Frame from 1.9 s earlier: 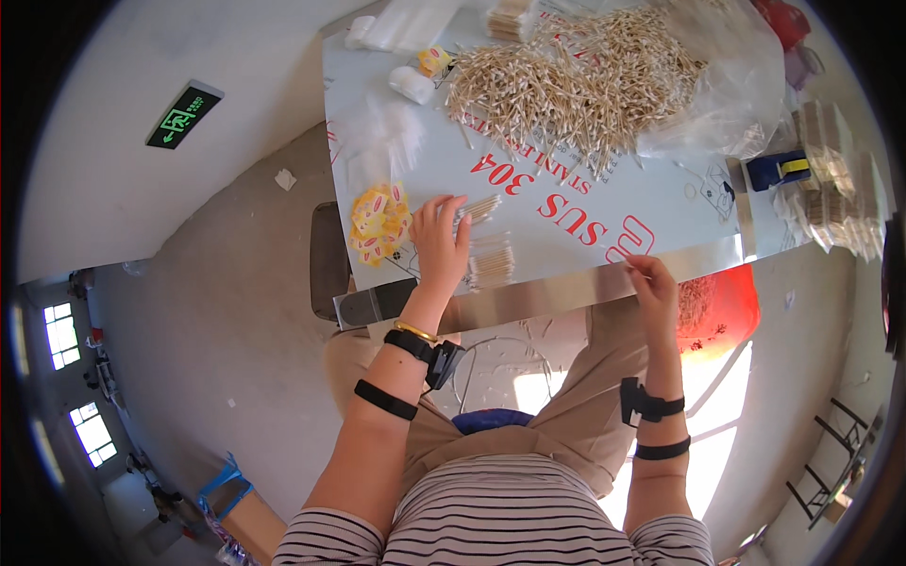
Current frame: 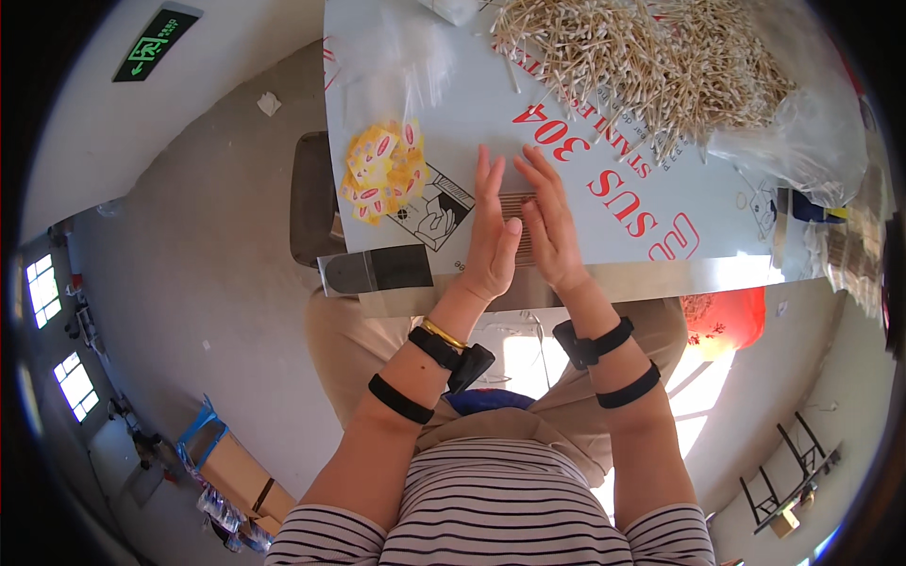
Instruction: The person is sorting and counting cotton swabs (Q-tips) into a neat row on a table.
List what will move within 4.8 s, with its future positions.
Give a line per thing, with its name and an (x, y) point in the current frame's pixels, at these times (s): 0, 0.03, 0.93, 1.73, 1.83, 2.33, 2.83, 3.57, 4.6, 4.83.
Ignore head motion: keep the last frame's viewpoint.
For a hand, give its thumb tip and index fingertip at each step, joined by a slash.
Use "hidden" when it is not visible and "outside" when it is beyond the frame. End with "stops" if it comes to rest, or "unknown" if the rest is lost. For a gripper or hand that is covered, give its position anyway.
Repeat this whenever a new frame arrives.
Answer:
few loose cotton swabs: hidden hidden hidden hidden hidden hidden (570, 145) (510, 167) stops
left hand: (517, 219)/(495, 154) (518, 220)/(496, 154) (460, 229)/(463, 199) (471, 252)/(463, 222) (469, 226)/(462, 198) (472, 195)/(477, 172) (476, 199)/(477, 177) (470, 196)/(470, 162) (469, 196)/(468, 170) (471, 195)/(469, 170)
right hand: (532, 202)/(519, 160) (530, 202)/(517, 161) (604, 240)/(591, 217) (594, 231)/(591, 210) (606, 204)/(608, 184) (549, 93)/(587, 90) (572, 154)/(579, 150) (549, 163)/(543, 150) (549, 180)/(546, 171) (545, 188)/(544, 178)

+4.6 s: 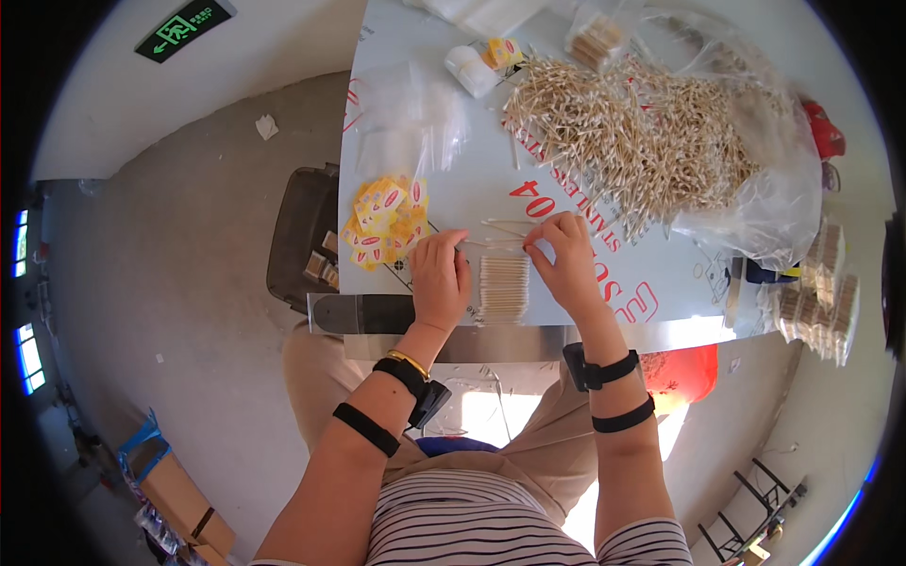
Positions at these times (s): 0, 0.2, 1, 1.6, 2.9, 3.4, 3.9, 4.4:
single cotton swab: hidden hidden hidden (501, 276) (531, 415) (698, 381) hidden hidden
left hand: (460, 255)/(464, 232) (462, 254)/(465, 232) (465, 252)/(466, 234) (493, 285)/(482, 277) (507, 420)/(502, 415) (454, 266)/(447, 248) (456, 246)/(452, 241) (501, 222)/(506, 210)
right hand: (533, 249)/(533, 240) (529, 255)/(530, 247) (526, 238)/(527, 230) (523, 284)/(526, 279) (549, 419)/(549, 414) (704, 388)/(711, 382) (622, 328)/(626, 316) (598, 311)/(597, 302)

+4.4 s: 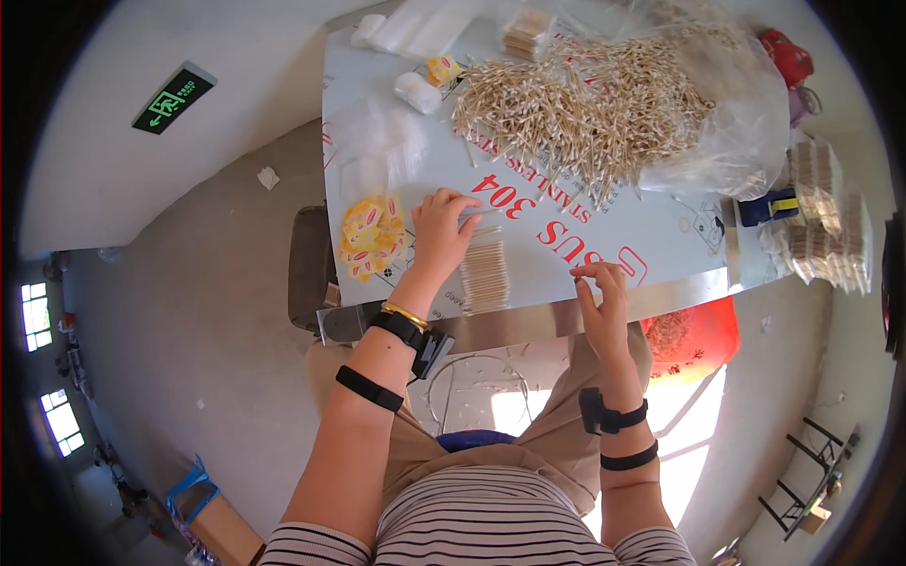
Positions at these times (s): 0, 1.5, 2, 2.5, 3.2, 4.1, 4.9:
left hand: (475, 219)/(477, 208) (447, 226)/(452, 222) (445, 231)/(452, 221) (457, 233)/(457, 223) (453, 233)/(452, 216) (454, 227)/(450, 224) (455, 227)/(452, 209)
right hand: (580, 283)/(576, 274) (568, 212)/(565, 209) (537, 185)/(532, 180) (476, 166)/(485, 146) (505, 207)/(507, 201) (494, 224)/(501, 220) (505, 232)/(502, 224)

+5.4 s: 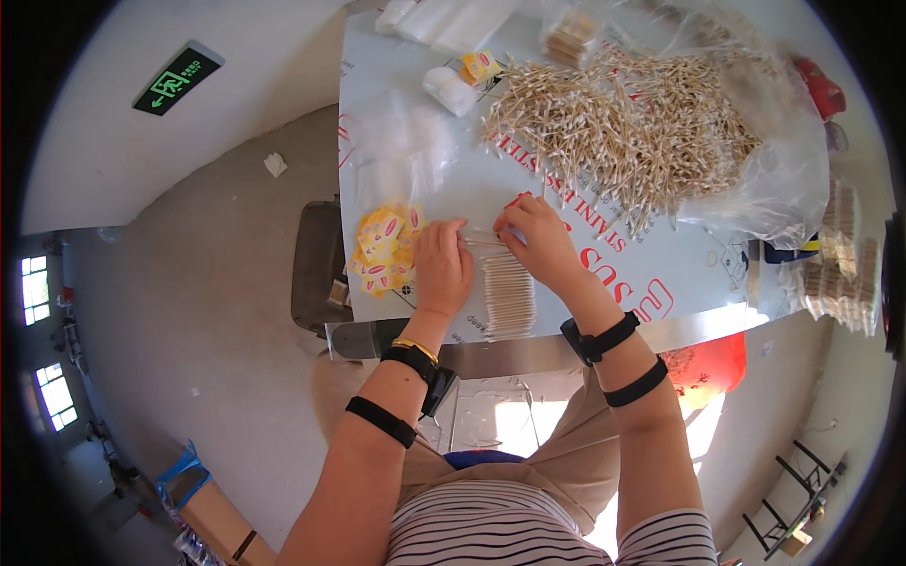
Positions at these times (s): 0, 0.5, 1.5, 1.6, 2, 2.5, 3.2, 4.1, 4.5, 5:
single cotton swab: hidden hidden hidden hidden hidden hidden hidden (565, 261) (527, 399) (532, 468)
left hand: (459, 246)/(463, 222) (455, 250)/(465, 223) (467, 241)/(473, 227) (469, 242)/(475, 234) (473, 242)/(477, 238) (472, 239)/(475, 234) (473, 241)/(476, 237) (485, 254)/(483, 242) (503, 397)/(496, 403) (505, 467)/(500, 467)
right hand: (506, 236)/(502, 229) (496, 236)/(491, 232) (556, 223)/(549, 216) (555, 211)/(554, 201) (559, 231)/(566, 230) (717, 367)/(725, 365) (562, 184)/(581, 178) (565, 290)/(560, 289) (548, 404)/(554, 395) (558, 475)/(561, 468)

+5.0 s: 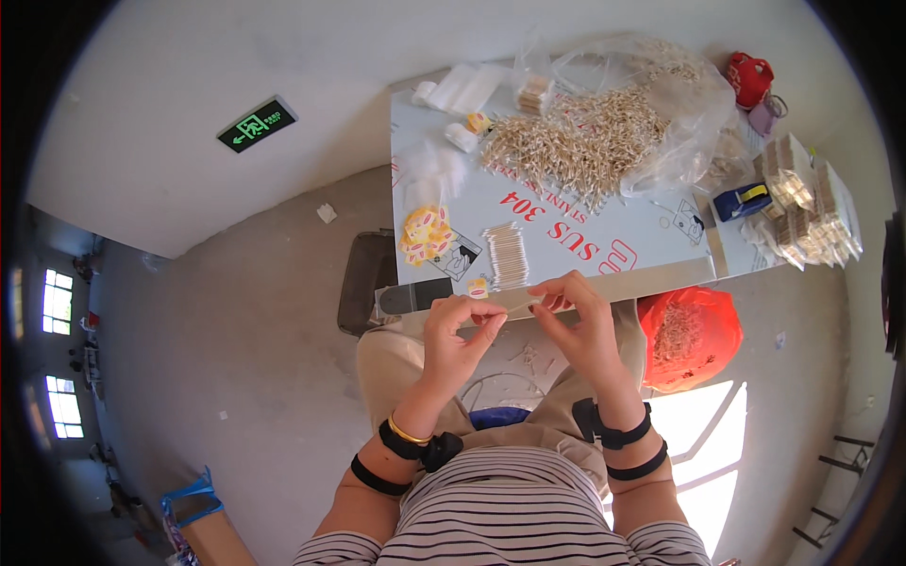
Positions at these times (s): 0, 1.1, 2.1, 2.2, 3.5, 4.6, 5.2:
single cotton swab: (520, 307) (561, 324) (638, 311) (636, 309) hidden hidden hidden
small bunch of cotton swabs: hidden hidden hidden hidden (539, 192) (495, 205) (493, 208)
left hand: (502, 317)/(498, 314) (540, 337)/(536, 336) (479, 294)/(470, 276) (480, 293)/(471, 277) (489, 258)/(485, 237) (491, 259)/(485, 236) (494, 257)/(488, 230)
right hand: (539, 309)/(537, 295) (583, 324)/(577, 319) (643, 323)/(648, 313) (640, 322)/(644, 312) (540, 222)/(543, 201) (519, 208)/(515, 204) (510, 206)/(508, 203)

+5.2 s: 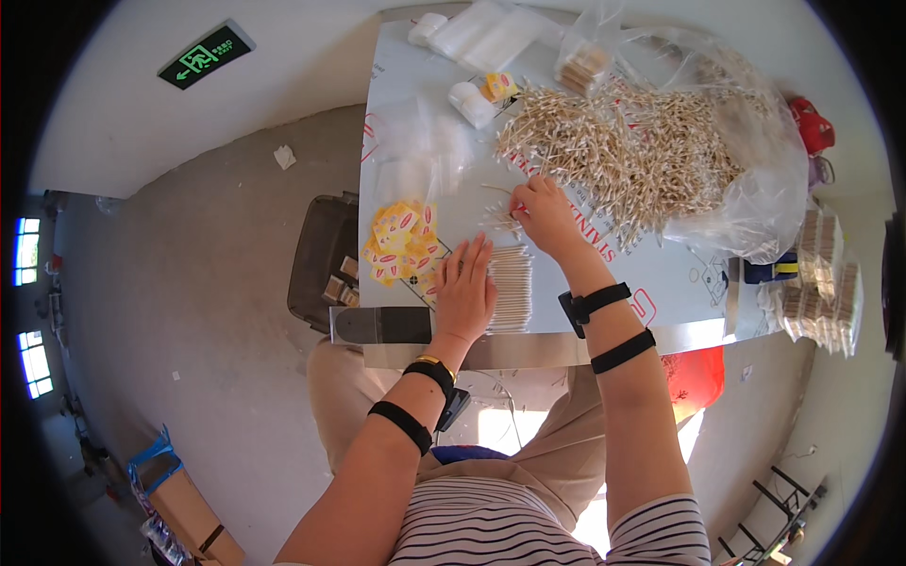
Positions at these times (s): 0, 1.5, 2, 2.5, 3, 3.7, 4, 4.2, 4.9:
small bunch of cotton swabs: (500, 218) (503, 220) (510, 222) (505, 220) (497, 230) (476, 237) (505, 242) (504, 231) (510, 228)
left hand: (487, 278)/(487, 243) (489, 272)/(478, 242) (489, 238)/(488, 220) (488, 238)/(484, 231) (478, 241)/(474, 236) (452, 244)/(447, 241) (489, 242)/(483, 239) (488, 236)/(483, 232) (490, 237)/(490, 229)
right hand: (520, 210)/(518, 206) (695, 396)/(698, 391) (546, 234)/(542, 221) (525, 213)/(521, 210) (517, 218)/(523, 213) (506, 224)/(509, 218) (519, 217)/(519, 214) (512, 221)/(512, 218) (534, 244)/(533, 237)

